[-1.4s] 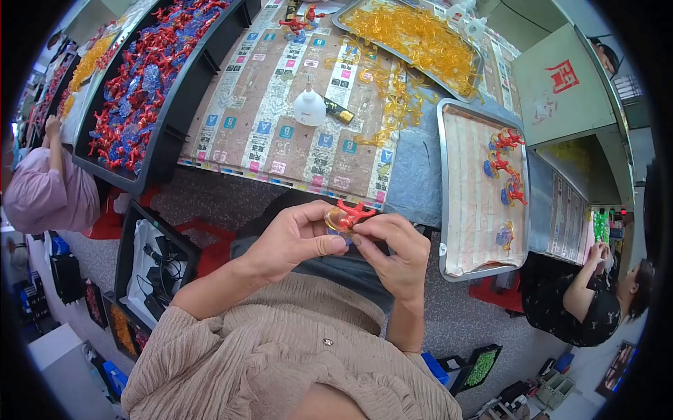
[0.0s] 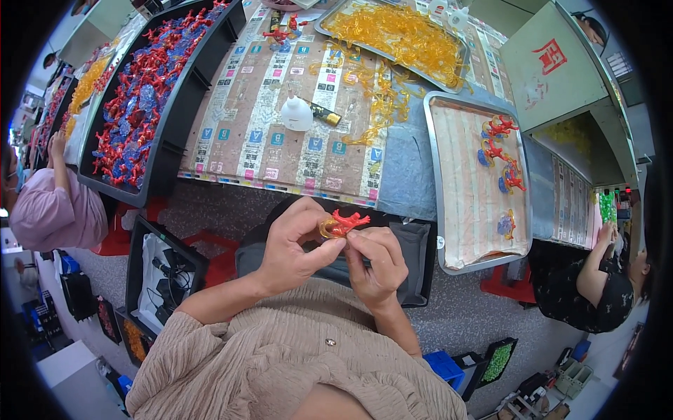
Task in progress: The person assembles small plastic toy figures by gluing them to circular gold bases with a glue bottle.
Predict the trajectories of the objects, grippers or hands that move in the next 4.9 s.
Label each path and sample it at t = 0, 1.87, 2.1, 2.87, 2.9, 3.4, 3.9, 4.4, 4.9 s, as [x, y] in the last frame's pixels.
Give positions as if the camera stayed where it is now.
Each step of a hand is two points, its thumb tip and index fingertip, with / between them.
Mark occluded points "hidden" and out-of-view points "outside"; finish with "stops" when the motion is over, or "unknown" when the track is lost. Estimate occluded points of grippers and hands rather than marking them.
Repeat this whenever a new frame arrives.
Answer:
red toy figure with blue base and gold ring: [344, 224] [350, 205] [353, 202] [357, 219] stops
left hand: [340, 242]/[340, 229] [340, 226]/[334, 221] [340, 225]/[334, 217] [341, 233]/[348, 215] [342, 232]/[348, 214] [340, 233]/[347, 213] [338, 235]/[345, 216] stops
right hand: [346, 243]/[352, 236] [355, 218]/[361, 226] [348, 223]/[354, 213] [351, 244]/[338, 199] [351, 244]/[338, 199] [352, 243]/[335, 202] stops

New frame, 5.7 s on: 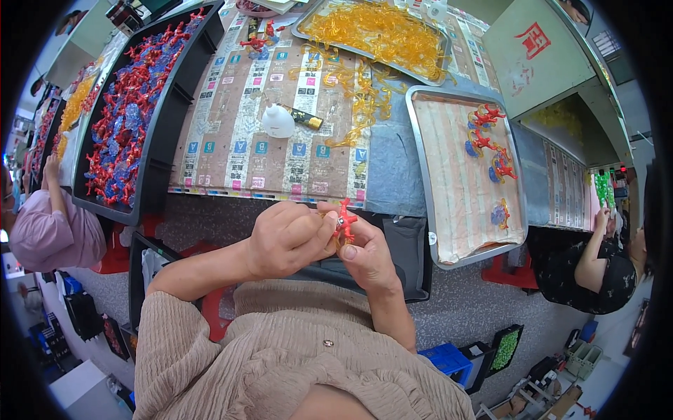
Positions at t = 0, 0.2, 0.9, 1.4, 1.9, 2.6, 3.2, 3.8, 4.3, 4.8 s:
red toy figure with blue base and gold ring: [344, 224] [342, 221] [328, 205] [339, 210] [341, 210] [349, 215] [357, 217] [462, 212] [464, 205] [462, 200]
left hand: [330, 241]/[336, 221] [332, 240]/[338, 220] [312, 216]/[326, 202] [308, 201]/[335, 213] [321, 213]/[340, 211] [346, 235]/[352, 209] [357, 239]/[365, 214] [369, 242]/[381, 222] [356, 243]/[367, 230] [359, 244]/[370, 233]
right hand: [343, 250]/[323, 206] [340, 248]/[325, 204] [341, 230]/[340, 221] [356, 228]/[355, 214] [354, 231]/[355, 223] [365, 231]/[363, 219] [368, 238]/[371, 224] [452, 233]/[460, 225] [457, 224]/[465, 214] [460, 221]/[464, 212]

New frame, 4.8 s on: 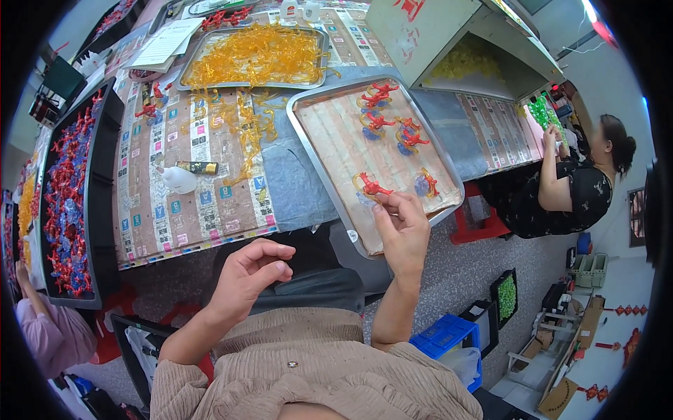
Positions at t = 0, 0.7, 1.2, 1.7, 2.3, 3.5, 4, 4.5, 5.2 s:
red toy figure with blue base and gold ring: [369, 188] [382, 181] stops
red toy figure with blue base: hidden hidden hidden hidden [226, 261] [192, 246] [198, 241] [220, 242] [225, 242]
white glue bottle: [179, 180] [179, 180] [179, 180] [179, 180] [179, 180] [179, 183] [267, 225] [299, 253] [302, 251]
left hand: [283, 266]/[291, 251] [105, 231]/[104, 218] [72, 223]/[67, 214] [61, 217]/[54, 197] [211, 259]/[224, 246] [198, 258]/[195, 239] [209, 259]/[198, 235] [233, 267]/[220, 239] [235, 267]/[225, 238]
right hand: [380, 207]/[382, 197] [375, 232]/[373, 223] [334, 240]/[330, 232] [315, 252]/[313, 242] [235, 255]/[226, 227] [186, 195]/[181, 164] [264, 230]/[269, 200] [286, 268]/[307, 235] [289, 263]/[308, 234]

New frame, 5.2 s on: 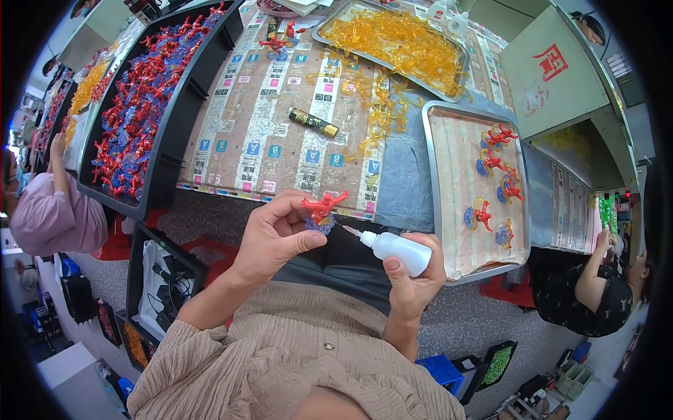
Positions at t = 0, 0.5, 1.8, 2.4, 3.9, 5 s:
red toy figure with blue base: [323, 210] [321, 210] [328, 220] [319, 217] [267, 218] [313, 214]
white glue bottle: [399, 252] [399, 252] [394, 264] [386, 266] [289, 150] [288, 150]
left hand: [325, 240]/[323, 206] [325, 240]/[321, 205] [331, 244]/[325, 225] [325, 242]/[311, 222] [255, 234]/[262, 213] [303, 232]/[310, 209]
right hand: [381, 257]/[406, 237] [383, 258]/[407, 238] [368, 269]/[404, 248] [361, 271]/[397, 250] [297, 166]/[303, 137] [376, 192]/[375, 183]

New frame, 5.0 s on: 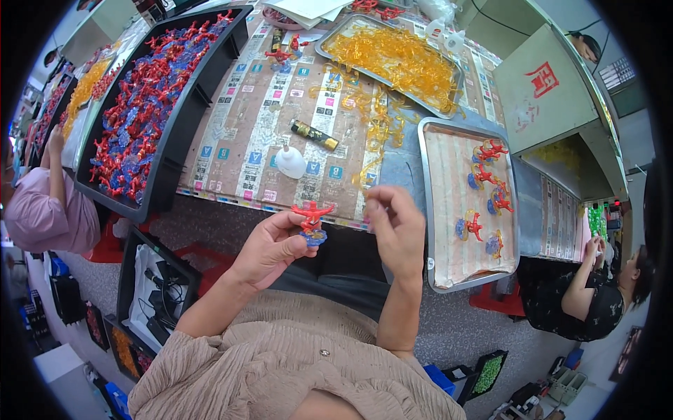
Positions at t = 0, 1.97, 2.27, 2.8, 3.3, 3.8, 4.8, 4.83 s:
red toy figure with blue base: [312, 223] [342, 243] [340, 248] [341, 251] [343, 251] [349, 250] [363, 242] [363, 242]
translucent gold ring piece: [363, 195] [331, 248] [329, 252] [329, 255] [333, 255] [337, 252] [363, 251] [363, 251]
left hand: [303, 240]/[309, 218] [340, 266]/[340, 247] [337, 274]/[335, 253] [337, 277]/[335, 257] [340, 278]/[336, 259] [345, 269]/[345, 256] [352, 261]/[356, 238] [352, 260]/[357, 239]
right hand: [373, 203]/[372, 195] [350, 260]/[354, 251] [349, 264]/[353, 255] [345, 267]/[353, 260] [346, 265]/[355, 260] [348, 265]/[357, 261] [355, 256]/[364, 254] [356, 257]/[365, 256]

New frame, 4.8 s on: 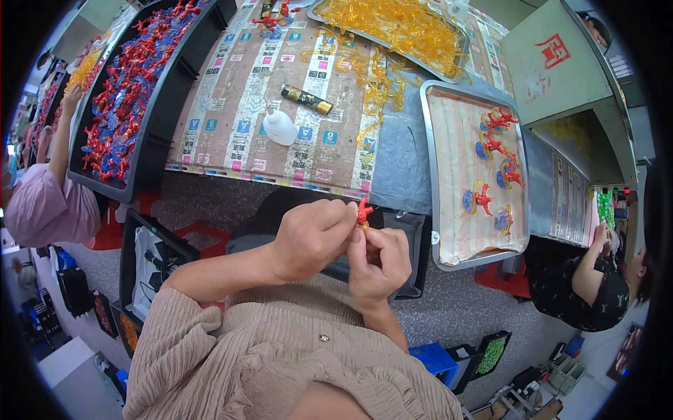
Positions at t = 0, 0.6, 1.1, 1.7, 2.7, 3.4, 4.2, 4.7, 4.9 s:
red toy figure with blue base: [363, 213] [369, 211] [371, 204] [377, 214] [375, 215] [376, 215] [372, 217] [344, 222] [345, 237]
translucent gold ring piece: [363, 224] [368, 223] [371, 218] [366, 221] [363, 220] [364, 220] [361, 229] [333, 226] [333, 239]
left hand: [350, 234]/[355, 210] [351, 233]/[353, 221] [353, 228]/[359, 212] [349, 232]/[372, 211] [354, 235]/[369, 209] [354, 237]/[370, 209] [355, 236]/[371, 214] [335, 239]/[339, 220] [328, 249]/[339, 230]
right hand: [355, 230]/[364, 229] [361, 227]/[369, 233] [361, 226]/[367, 216] [371, 242]/[357, 201] [368, 243]/[354, 203] unknown

